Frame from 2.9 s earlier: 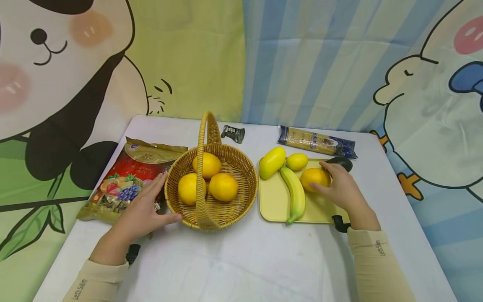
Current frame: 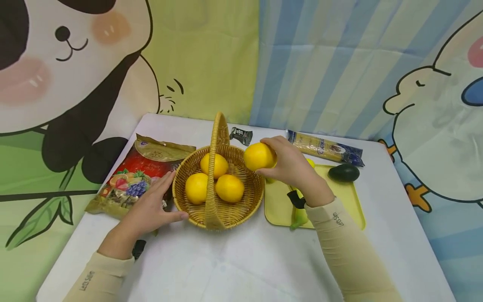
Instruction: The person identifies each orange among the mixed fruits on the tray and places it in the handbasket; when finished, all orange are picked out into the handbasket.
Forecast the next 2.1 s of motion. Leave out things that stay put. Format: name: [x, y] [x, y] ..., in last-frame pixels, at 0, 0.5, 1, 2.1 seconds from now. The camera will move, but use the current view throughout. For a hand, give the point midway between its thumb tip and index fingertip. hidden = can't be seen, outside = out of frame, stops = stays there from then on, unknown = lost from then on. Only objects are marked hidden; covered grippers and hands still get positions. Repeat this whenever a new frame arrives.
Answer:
orange: [259, 157] [232, 160] [215, 166] [213, 169]
right hand: [257, 157] [228, 159] [213, 166] [211, 167]

